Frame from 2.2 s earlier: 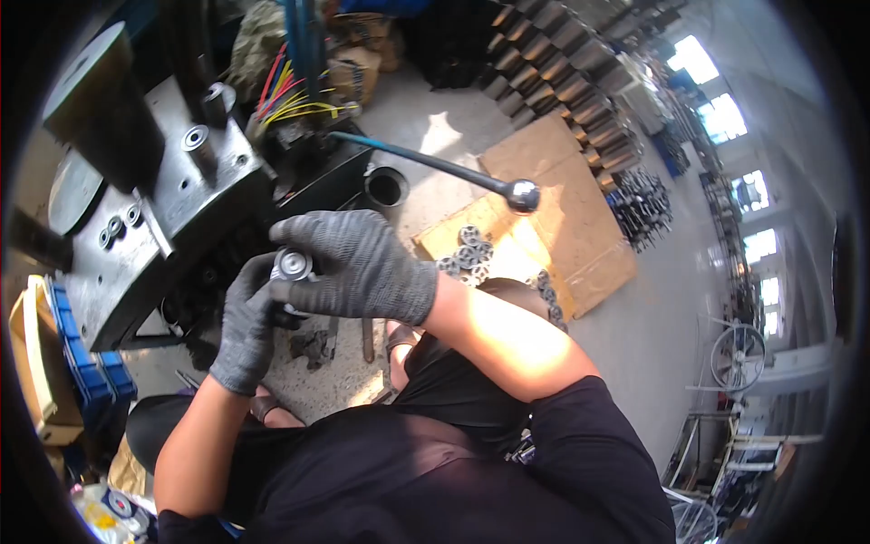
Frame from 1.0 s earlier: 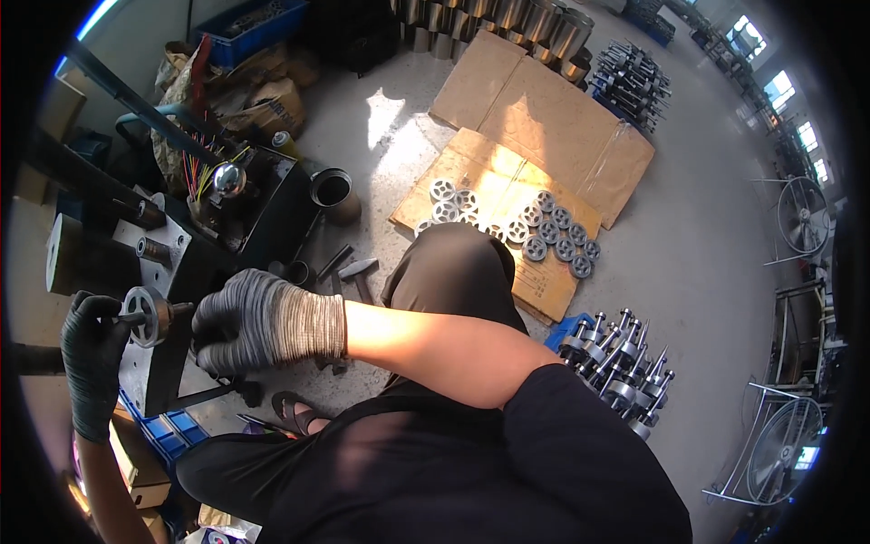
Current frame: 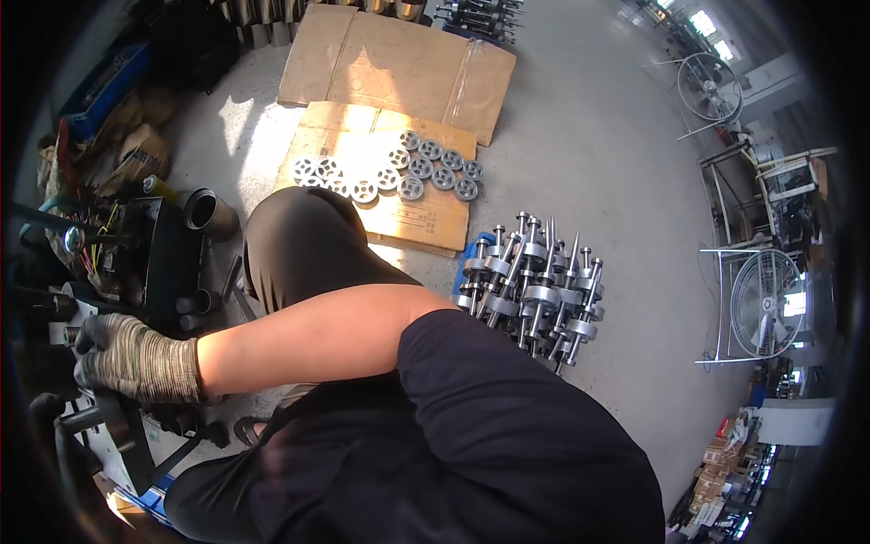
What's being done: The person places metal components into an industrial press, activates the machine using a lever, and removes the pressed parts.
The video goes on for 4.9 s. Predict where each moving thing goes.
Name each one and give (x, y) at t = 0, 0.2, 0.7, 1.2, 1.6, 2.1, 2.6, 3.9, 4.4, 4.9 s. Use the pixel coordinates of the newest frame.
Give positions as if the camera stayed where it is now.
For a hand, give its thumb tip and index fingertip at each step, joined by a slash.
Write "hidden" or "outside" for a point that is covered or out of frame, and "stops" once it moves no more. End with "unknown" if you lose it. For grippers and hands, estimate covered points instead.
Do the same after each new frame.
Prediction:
steel shaft with fitted wheel and bearings: (82, 419) (127, 399) (457, 226) (584, 269) (585, 275) hidden hidden hidden hidden hidden
left hand: (62, 425)/(54, 398) (77, 401)/(71, 374) (156, 354)/(134, 326) (145, 359)/(170, 358) (132, 368)/(152, 360) (90, 418)/(100, 396) (235, 497)/(239, 492) (318, 478)/(318, 475) (317, 469)/(316, 468) (303, 486)/(300, 488)
right hand: (83, 372)/(85, 359) (107, 372)/(120, 347) (491, 184)/(439, 172) (588, 244)/(585, 263) (586, 282)/(589, 280) (572, 200)/(582, 202) (204, 134)/(205, 121) (164, 303)/(161, 325) (134, 332)/(122, 337) (90, 314)/(79, 314)

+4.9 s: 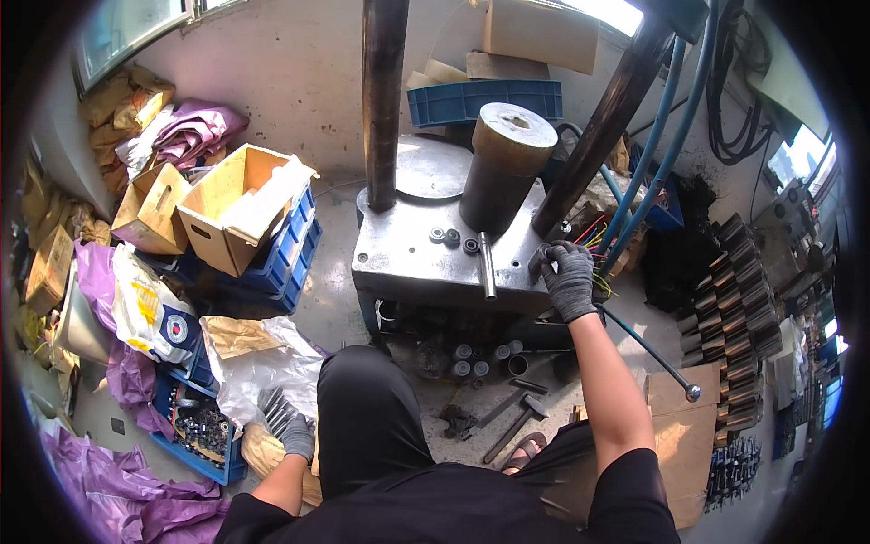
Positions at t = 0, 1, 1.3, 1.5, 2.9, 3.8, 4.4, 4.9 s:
stepped steel shaft: hidden (557, 356) (555, 352) (546, 338) (627, 459) (582, 463) (572, 447) (567, 448)
small steel ring bearing: (551, 257) (613, 314) (593, 302) (588, 305) hidden hidden hidden hidden
left hand: (308, 422)/(306, 418) (521, 383)/(531, 356) (523, 378)/(525, 374) (519, 365)/(521, 363) (484, 416)/(492, 399) (430, 399)/(431, 388) (431, 401)/(432, 391) (432, 408)/(431, 397)
right hand: (546, 265)/(548, 250) (613, 310)/(611, 313) (595, 303)/(591, 298) (589, 310)/(588, 301) (641, 445)/(629, 453) (593, 458)/(582, 457) (572, 436)/(573, 442) (559, 438)/(569, 443)

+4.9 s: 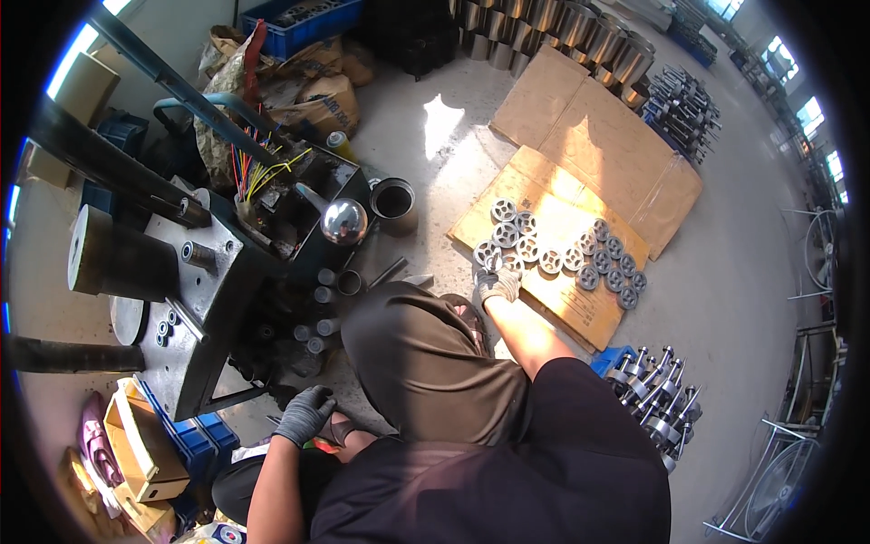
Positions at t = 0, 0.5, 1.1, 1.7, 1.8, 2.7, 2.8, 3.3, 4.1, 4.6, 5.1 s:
blue press lever with ball knob: (326, 208) (326, 208) (326, 208) (326, 208) (326, 208) (326, 208) (326, 208) (326, 208) (326, 208) (306, 189) (349, 236)
stepped steel shaft: (492, 269) (514, 246) (486, 238) (238, 334) (250, 339) (216, 320) (196, 316) (31, 268) (55, 201) stops
small steel ring bearing: hidden hidden hidden (242, 336) (251, 340) (227, 326) (212, 326) (38, 267) (65, 207) stops
metal wheel with holes: (488, 282) (499, 276) (514, 261) (319, 353) (328, 360) (297, 351) (276, 351) (68, 262) (87, 219) (80, 229) (80, 232)
left hand: (333, 402)/(327, 392) (333, 402)/(327, 393) (344, 384)/(336, 371) (285, 338)/(284, 326) (293, 345)/(296, 341) (265, 333)/(269, 334) (250, 336)/(250, 335) (59, 250)/(55, 250) (75, 199)/(72, 199) (65, 205)/(52, 206) (65, 203)/(56, 207)
right hand: (474, 273)/(489, 263) (487, 269)/(497, 268) (504, 269)/(513, 264) (308, 316)/(312, 300) (348, 311)/(349, 287) (384, 300)/(379, 297) (381, 305)/(374, 302) (377, 309)/(371, 307) (327, 365)/(312, 347) (383, 231)/(371, 193) (417, 319)/(440, 296)

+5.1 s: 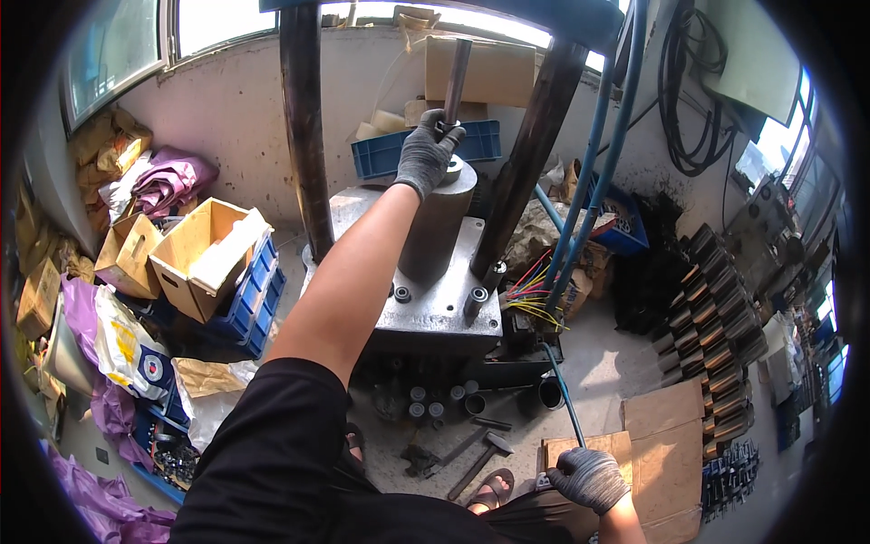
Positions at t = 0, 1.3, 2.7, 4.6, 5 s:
blue press lever with ball knob: (567, 405) (568, 401) (607, 325) (576, 390) (575, 390)
left hand: (460, 133)/(449, 118) (456, 139)/(450, 116) (468, 137)/(455, 124) (436, 131)/(452, 133) (436, 132)/(452, 135)
right hand: (550, 473)/(564, 472) (562, 457)/(572, 462) (663, 262)/(657, 250) (578, 448)/(577, 438) (581, 446)/(580, 440)

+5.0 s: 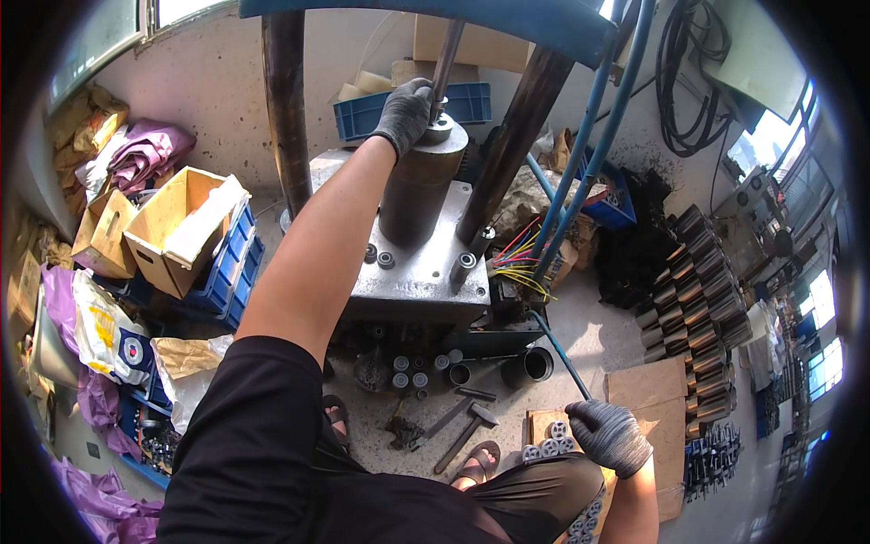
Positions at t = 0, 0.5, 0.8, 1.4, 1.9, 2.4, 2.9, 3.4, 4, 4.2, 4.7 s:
blue press lever with ball knob: (567, 363) (576, 348) (603, 304) (602, 285) (608, 290) (598, 327) (599, 363) stops
stepped steel shaft: (440, 78) (441, 78) (443, 72) (446, 75) (446, 75) (446, 75) (446, 75) (446, 75) (427, 68) (433, 74) (409, 60)
small steel ring bearing: (438, 99) (438, 99) (438, 99) (439, 100) (439, 100) (439, 100) (439, 100) (439, 100) (422, 88) (429, 100) (422, 75)
metal wheel with holes: (432, 128) (432, 129) (433, 127) (433, 125) (433, 125) (433, 125) (433, 125) (433, 125) (424, 122) (427, 122) (437, 96)
small steel ring bearing: (386, 260) (386, 260) (386, 260) (386, 260) (386, 260) (382, 262) (445, 337) (471, 365) (489, 350) (480, 301) (449, 137)
left hand: (425, 90)/(442, 95) (425, 90)/(441, 96) (423, 89)/(440, 95) (398, 80)/(410, 76) (393, 134)/(396, 121) (403, 299)/(400, 269) (441, 337)/(444, 321) (465, 357)/(473, 338) (431, 96)/(424, 93) (437, 110)/(424, 99) (441, 79)/(423, 62)
right hand: (573, 421)/(571, 415) (606, 374)/(608, 362) (646, 247)/(649, 236) (641, 222)/(637, 206) (647, 229)/(648, 192) (628, 304)/(632, 273) (473, 383)/(483, 376) (460, 387)/(470, 359) (481, 361)/(487, 346) (470, 314)/(476, 299) (441, 161)/(451, 140)

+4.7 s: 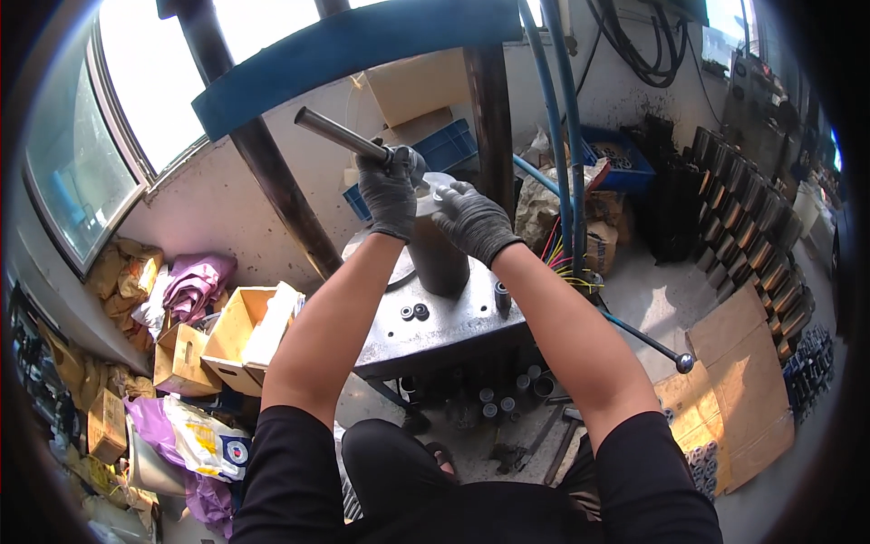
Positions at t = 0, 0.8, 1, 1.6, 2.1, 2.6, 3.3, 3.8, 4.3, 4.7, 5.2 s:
blue press lever with ball knob: (643, 337) (630, 321) (631, 278) (624, 266) (628, 319) (622, 330) (619, 341) (621, 344) (626, 311) (629, 285) (618, 346)
stepped steel shaft: (370, 150) (382, 136) (389, 136) (413, 116) stops
small steel ring bearing: (386, 156) (391, 141) (397, 141) hidden hidden hidden hidden hidden hidden hidden hidden
metal wheel with holes: (408, 166) (415, 156) (419, 155) (430, 147) stops
left hand: (405, 148)/(384, 141) (404, 135)/(387, 137) (407, 135)/(390, 136) (432, 114)/(417, 121) (428, 109)/(421, 122) (431, 112)/(424, 125) stops
right hand: (440, 214)/(441, 192) (650, 333)/(652, 318) (631, 224)/(632, 210) (624, 198)/(617, 186) (650, 332)/(643, 295) (637, 379)/(636, 360) (634, 404)/(643, 397) (638, 407)/(644, 404) (650, 290)/(651, 277) (640, 233)/(638, 212) (630, 409)/(636, 406)

